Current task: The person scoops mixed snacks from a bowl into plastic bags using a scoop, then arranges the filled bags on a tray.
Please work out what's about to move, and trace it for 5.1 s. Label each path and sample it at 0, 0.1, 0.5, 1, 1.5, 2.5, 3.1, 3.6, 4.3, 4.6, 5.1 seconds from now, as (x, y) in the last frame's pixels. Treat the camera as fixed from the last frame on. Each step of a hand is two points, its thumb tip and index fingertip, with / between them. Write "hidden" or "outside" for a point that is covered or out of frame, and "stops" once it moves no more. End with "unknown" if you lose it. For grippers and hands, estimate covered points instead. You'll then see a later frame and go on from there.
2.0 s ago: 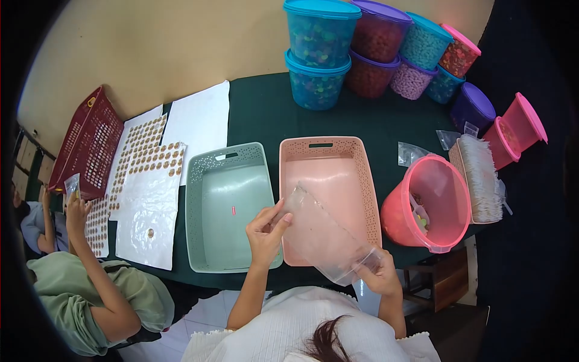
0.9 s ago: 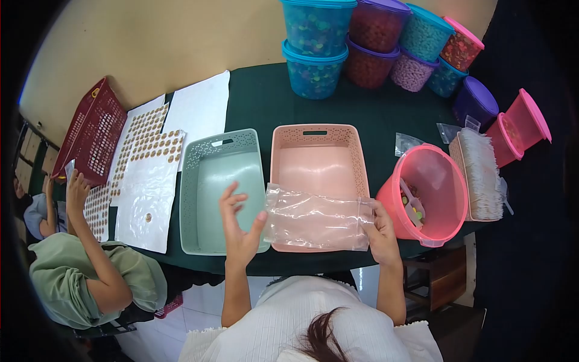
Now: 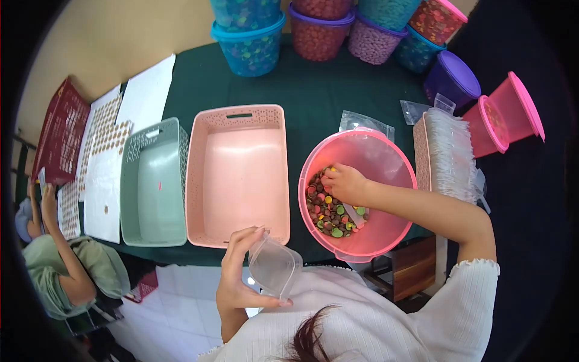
clear plastic zip bag: (273, 266) (277, 270) (292, 278) (333, 270) (334, 268) (373, 199) (366, 197) (264, 278) (325, 274) (311, 292) (327, 249)
translucent plastic scoop: (354, 214) (354, 214) (347, 178) (339, 175) (337, 211) (432, 162) (398, 176) (364, 192) (329, 205) (342, 210) (409, 158)
left hand: (290, 302)/(259, 233) (298, 303)/(261, 239) (316, 303)/(274, 249) (347, 298)/(331, 242) (346, 297)/(333, 241) (392, 225)/(358, 163) (380, 213)/(353, 160) (282, 309)/(238, 240) (339, 304)/(316, 247) (334, 321)/(297, 258) (346, 287)/(249, 230)
right hand: (338, 193)/(334, 190) (342, 190)/(340, 189) (372, 178)/(365, 170) (353, 182)/(348, 174) (354, 200)/(335, 201) (453, 147)/(433, 140) (433, 185)/(425, 160) (377, 197)/(375, 187) (341, 196)/(329, 192) (348, 195)/(338, 195) (414, 147)/(402, 150)

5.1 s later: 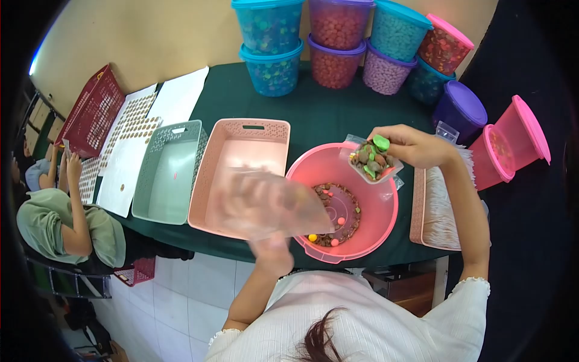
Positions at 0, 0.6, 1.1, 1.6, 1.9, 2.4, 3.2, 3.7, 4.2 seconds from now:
clear plastic zip bag: (270, 205) (340, 196) (332, 196) (262, 218) (261, 247) (267, 253) (262, 232) (262, 233) (288, 235)
translucent plastic scoop: (375, 160) (369, 166) (377, 142) (350, 208) (334, 187) (316, 180) (326, 223) (336, 177) (366, 181)
left hand: (277, 238)/(220, 181) (355, 218)/(311, 163) (347, 217)/(309, 165) (206, 202)/(251, 171) (211, 232)/(251, 211) (228, 240)/(262, 230) (215, 218)/(255, 202) (217, 214)/(253, 208) (246, 205)/(288, 200)
right hand: (381, 152)/(372, 155) (385, 153)/(377, 148) (402, 137)/(395, 128) (358, 206)/(357, 201) (341, 185)/(341, 183) (325, 183)/(325, 179) (337, 209)/(334, 212) (346, 157)/(341, 160) (381, 159)/(376, 163)

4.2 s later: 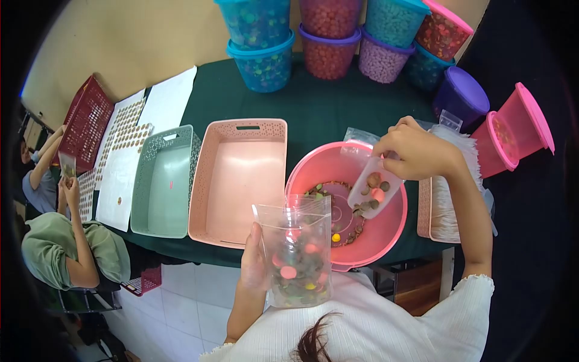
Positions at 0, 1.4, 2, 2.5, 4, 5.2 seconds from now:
clear plastic zip bag: (296, 252) (317, 259) (332, 245) (324, 248) (155, 312) (151, 224)
translucent plastic scoop: (375, 186) (369, 157) (358, 162) hidden hidden hidden
left hand: (247, 224)/(292, 213) (280, 228)/(318, 216) (303, 208)/(338, 203) (285, 230)/(305, 214) (148, 312)/(150, 308) (152, 225)/(152, 208)
right hand: (391, 162)/(385, 165) (390, 143)/(388, 142) (396, 139)/(387, 134) (363, 213)/(351, 203) (155, 306)/(152, 304) (164, 201)/(167, 193)

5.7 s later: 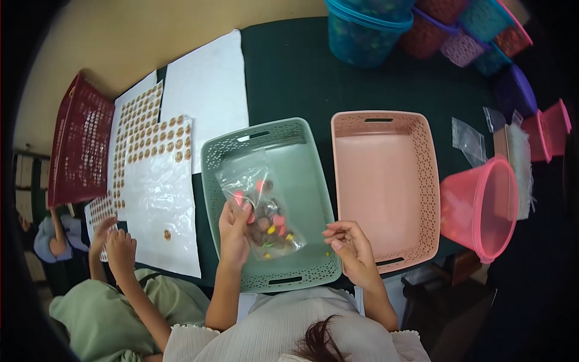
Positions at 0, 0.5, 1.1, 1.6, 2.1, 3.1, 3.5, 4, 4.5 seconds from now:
clear plastic zip bag: (260, 208) (288, 225) hidden hidden hidden hidden hidden hidden hidden
clear plastic zip bag: hidden hidden hidden hidden hidden (547, 157) (520, 261) (499, 242) (485, 240)
left hand: (236, 199)/(239, 186) (294, 225)/(264, 200) (463, 325)/(471, 314) (499, 277)/(503, 269) (497, 256)/(496, 246) (483, 290)/(473, 280) (518, 284)/(515, 254) (474, 299)/(474, 304) (484, 282)/(481, 280)
right hand: (334, 243)/(330, 226) (393, 296)/(395, 283) (448, 343)/(451, 336) (491, 301)/(492, 295) (537, 240)/(536, 239) (550, 167)/(552, 159) (520, 250)/(519, 242) (549, 237)/(555, 225) (489, 277)/(490, 264)

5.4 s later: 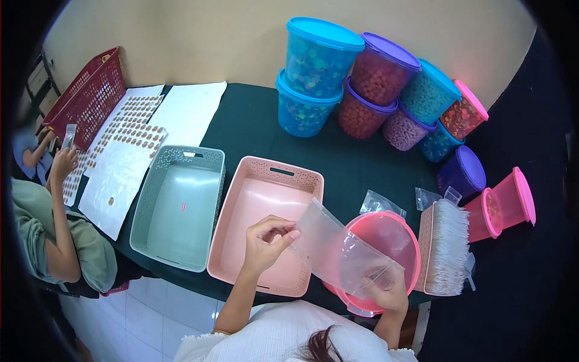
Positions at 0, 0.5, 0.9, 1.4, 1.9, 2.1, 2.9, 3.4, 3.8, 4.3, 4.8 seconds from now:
translucent plastic scoop: (355, 272) (355, 272) (355, 272) (355, 272) (355, 272) (355, 272) (355, 272) (357, 242) (349, 237) (341, 255) (341, 277)
clear plastic zip bag: (346, 252) (341, 250) (340, 250) (335, 253) (331, 273) (338, 279) (311, 298) (328, 301) (339, 305) stops
left hand: (297, 235)/(293, 222) (300, 234)/(299, 232) (298, 235)/(296, 232) (295, 240)/(291, 242) (267, 257)/(267, 259) (321, 306)/(286, 244) (322, 326)/(310, 269) (336, 327)/(323, 273) (346, 330)/(337, 278) (340, 334)/(333, 279) (337, 335)/(337, 277)
right hand: (361, 283)/(365, 273) (363, 277)/(363, 263) (362, 274)/(361, 259) (361, 272)/(361, 259) (379, 274)/(376, 254) (379, 278)/(378, 256) (344, 263)/(345, 261) (369, 258)/(367, 242) (363, 245)/(363, 243) (356, 255)/(353, 250) (360, 268)/(356, 266)

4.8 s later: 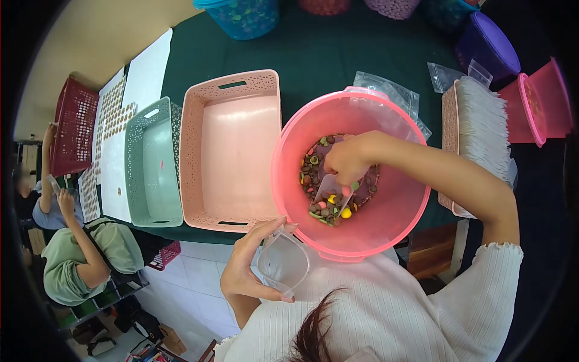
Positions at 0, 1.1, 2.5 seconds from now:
translucent plastic scoop: (330, 199) outside (324, 184)
clear plastic zip bag: (283, 262) (350, 191) (240, 278)
left hand: (289, 300)/(280, 219) (373, 220)/(328, 145) (271, 307)/(203, 239)
right hand: (348, 187)/(345, 183) (422, 137)/(432, 127) (355, 169)/(354, 165)

